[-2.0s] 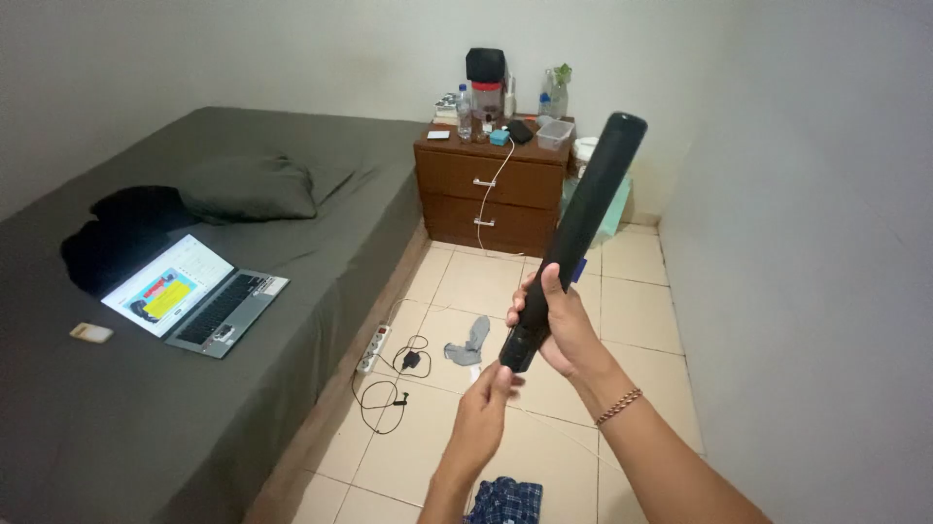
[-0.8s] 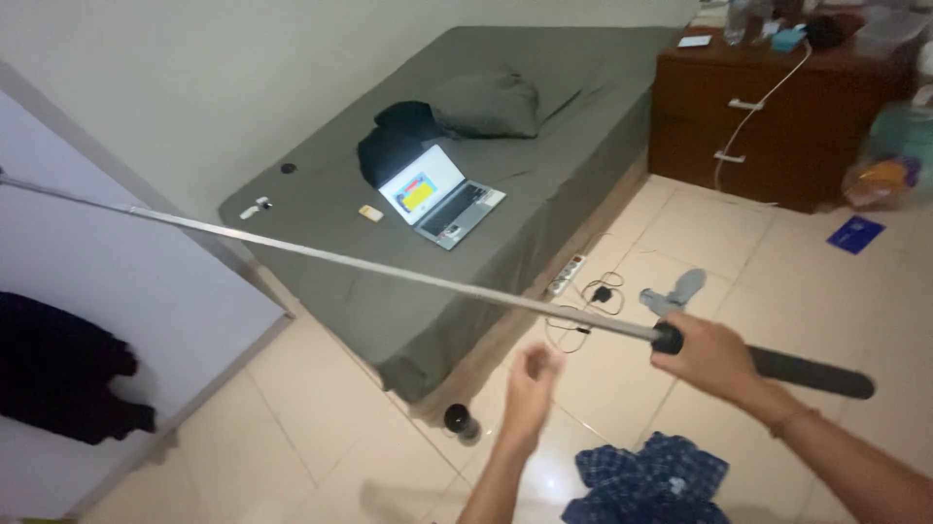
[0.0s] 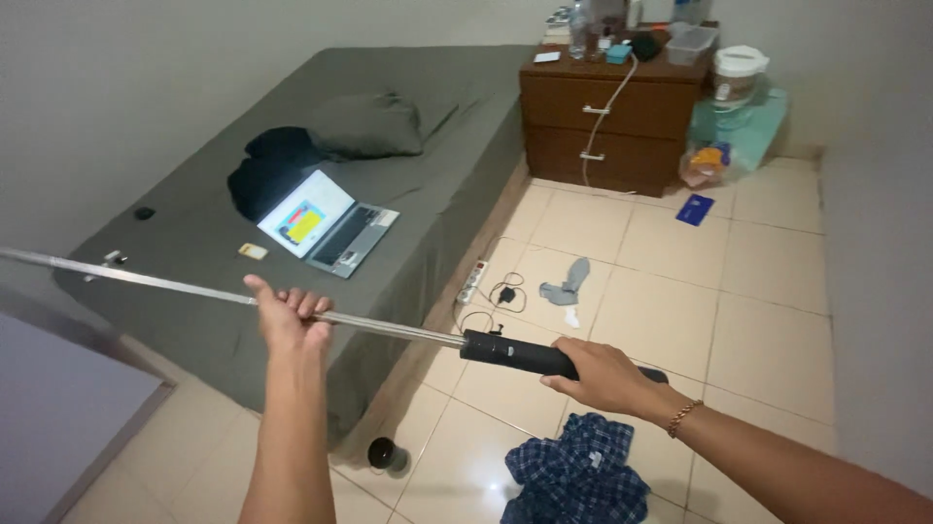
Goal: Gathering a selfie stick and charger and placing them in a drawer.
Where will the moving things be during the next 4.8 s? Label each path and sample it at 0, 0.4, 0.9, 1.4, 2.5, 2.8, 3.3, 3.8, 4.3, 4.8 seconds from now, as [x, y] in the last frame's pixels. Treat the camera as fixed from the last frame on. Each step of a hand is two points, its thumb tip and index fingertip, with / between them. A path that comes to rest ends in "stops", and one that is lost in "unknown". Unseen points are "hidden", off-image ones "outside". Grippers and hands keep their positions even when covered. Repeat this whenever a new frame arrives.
black telescopic selfie stick: [469, 344] [485, 347] [484, 362] [486, 363] [450, 352] [449, 370] [480, 376] [471, 365] [491, 371] [494, 368]
left hand: [244, 281]/[282, 299] [297, 298]/[307, 312] [305, 294]/[311, 309] [314, 281]/[322, 290] [370, 285]/[377, 302] [184, 224]/[222, 237] [208, 300]/[241, 313] [309, 308]/[338, 321] [112, 287]/[157, 279] [240, 298]/[281, 306]
right hand: [545, 384]/[558, 368] [567, 388]/[583, 366] [565, 413]/[586, 389] [559, 417]/[580, 393] [518, 416]/[546, 402] [527, 436]/[543, 418] [565, 426]/[580, 409] [552, 423]/[574, 408] [584, 428]/[609, 414] [576, 425]/[602, 406]

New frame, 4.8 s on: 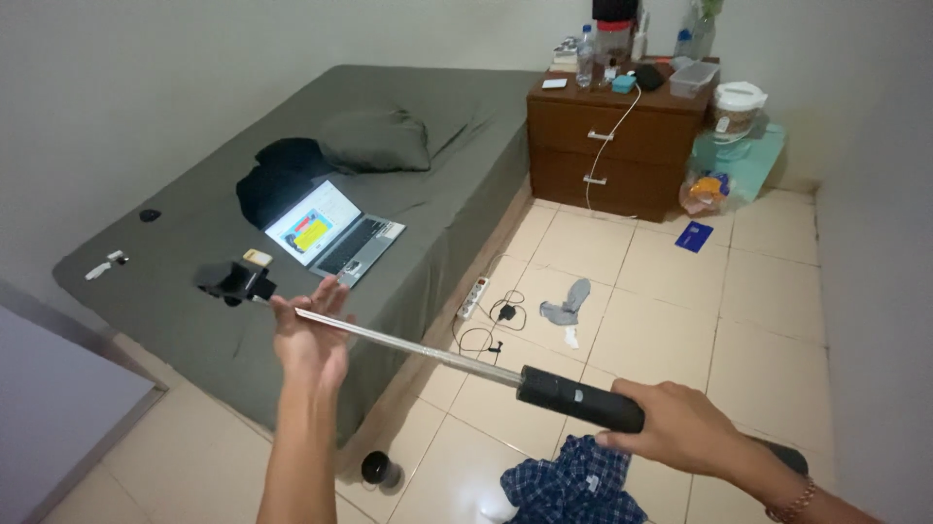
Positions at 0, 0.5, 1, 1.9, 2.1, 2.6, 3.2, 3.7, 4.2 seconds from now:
black telescopic selfie stick: [518, 381] [549, 377] [534, 395] [545, 356] [519, 323] [561, 322] [557, 354] [570, 358] [570, 367]
left hand: [264, 297]/[304, 307] [278, 306]/[223, 295] [241, 257]/[268, 267] [313, 291]/[318, 314] [274, 293]/[285, 314] [336, 311]/[349, 335] [367, 302]/[393, 328] [424, 286]/[456, 325] [442, 295]/[474, 336]
right hand: [599, 443]/[623, 426] [634, 439]/[659, 430] [633, 466]/[627, 426] [643, 403]/[642, 376] [692, 357]/[704, 349] [742, 332]/[760, 326] [717, 397]/[731, 379] [660, 401]/[674, 378] [659, 412]/[674, 388]

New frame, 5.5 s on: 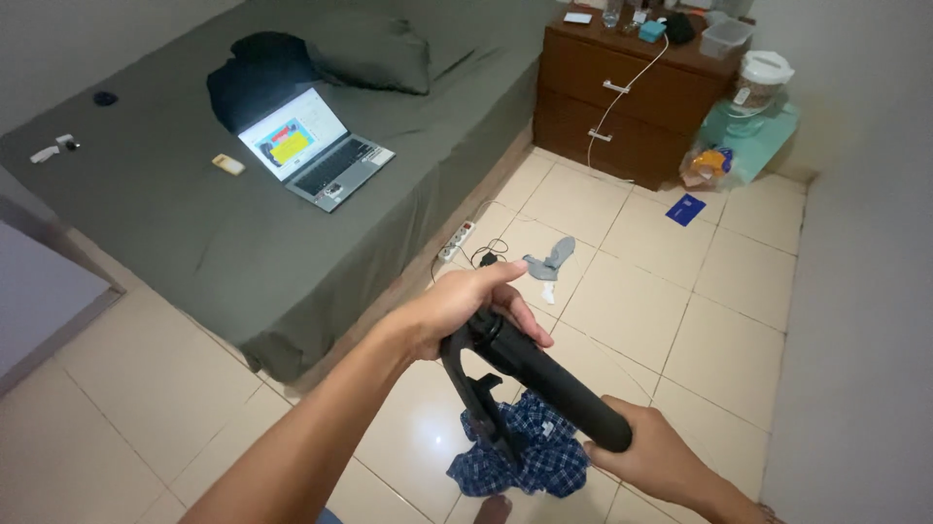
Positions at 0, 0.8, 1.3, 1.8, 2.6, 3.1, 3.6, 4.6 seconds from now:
black telescopic selfie stick: [547, 378] [532, 371] [545, 341] [535, 353] [540, 347] [550, 353] [530, 366] [506, 346]
left hand: [521, 260]/[535, 330] [415, 210]/[473, 271] [469, 307]/[481, 316] [414, 279]/[449, 304] [411, 300]/[456, 376] [424, 308]/[442, 375] [454, 287]/[480, 288] [473, 250]/[500, 271]
right hand: [590, 454]/[595, 444] [562, 451]/[586, 448] [560, 417]/[589, 413] [550, 426]/[571, 421] [550, 415]/[575, 412] [556, 424]/[582, 409] [553, 436]/[572, 423] [505, 413]/[511, 402]

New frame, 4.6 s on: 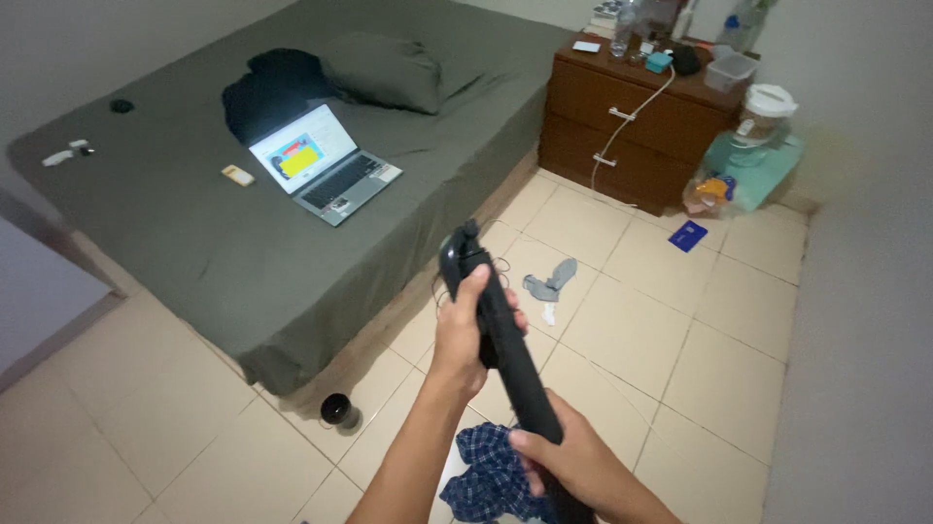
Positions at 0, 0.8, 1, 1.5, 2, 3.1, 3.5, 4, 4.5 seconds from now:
black telescopic selfie stick: [513, 364] [521, 359] [550, 337] [701, 305] [684, 195] [650, 75] [620, 82] [578, 67] [628, 35]
white charger with cable: [628, 118] [628, 118] [628, 118] [628, 118] [628, 118] [628, 118] [628, 118] [661, 100] [695, 2]
left hand: [484, 269]/[509, 290] [549, 354]/[551, 360] [582, 342]/[576, 343] [751, 314]/[737, 312] [721, 195]/[711, 196] [659, 64]/[652, 75] [629, 74]/[623, 85] [587, 64]/[585, 73] [641, 32]/[636, 45]
right hand: [511, 432]/[516, 420] [564, 373]/[538, 378] [770, 324]/[674, 284] [894, 261]/[804, 204] [797, 128]/[739, 116] [674, 25]/[649, 35] [646, 72]/[634, 84] [656, 100]/[652, 105] outside/[700, 5]

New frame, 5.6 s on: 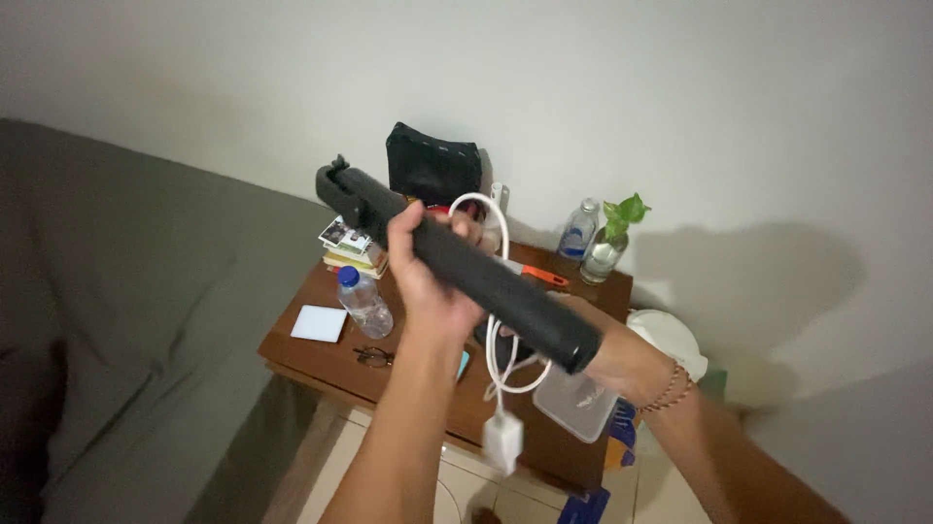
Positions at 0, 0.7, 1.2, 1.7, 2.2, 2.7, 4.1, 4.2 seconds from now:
black telescopic selfie stick: [455, 262] [409, 432] [440, 492] outside outside [380, 506] stops
white charger with cable: [501, 342] [508, 261] [506, 300] [510, 339] stops
brown wooden drawer with metal handle: [430, 434] [430, 434] [430, 434] [430, 434] [430, 434] [456, 435] [435, 480] [435, 476]
left hand: [412, 205]/[439, 225] [413, 411]/[421, 414] [438, 468]/[437, 466] [417, 494]/[428, 500] outside outside/[366, 519] outside outside
right hand: [531, 343]/[520, 332] [523, 253]/[528, 265] [515, 314]/[513, 314] [541, 358]/[551, 349] [474, 498]/[473, 484] [452, 510]/[454, 485] outside/[423, 517] outside/[421, 512]

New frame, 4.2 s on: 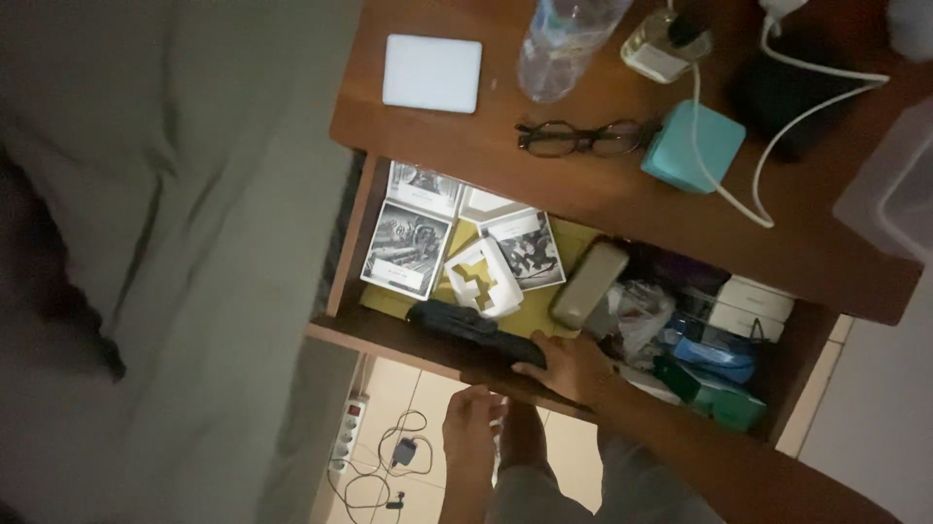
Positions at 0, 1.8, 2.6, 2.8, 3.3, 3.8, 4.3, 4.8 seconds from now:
black telescopic selfie stick: [485, 338] [515, 278] hidden hidden hidden hidden hidden hidden
white charger with cable: [773, 95] [773, 95] [773, 95] [773, 95] [744, 49] [735, 10] [617, 97] [617, 97]
brown wooden drawer with metal handle: [554, 298] [552, 316] [583, 268] [569, 270] [538, 277] stops
left hand: [483, 395]/[486, 391] [455, 334]/[476, 338] [539, 252]/[561, 258] [584, 230]/[609, 249] outside unknown
right hand: [517, 369]/[539, 336] [638, 390]/[674, 368] [664, 343]/[663, 318] [638, 382]/[627, 370] [697, 361]/[678, 349] [916, 37]/[737, 125] [519, 324]/[520, 344] outside/[498, 500]

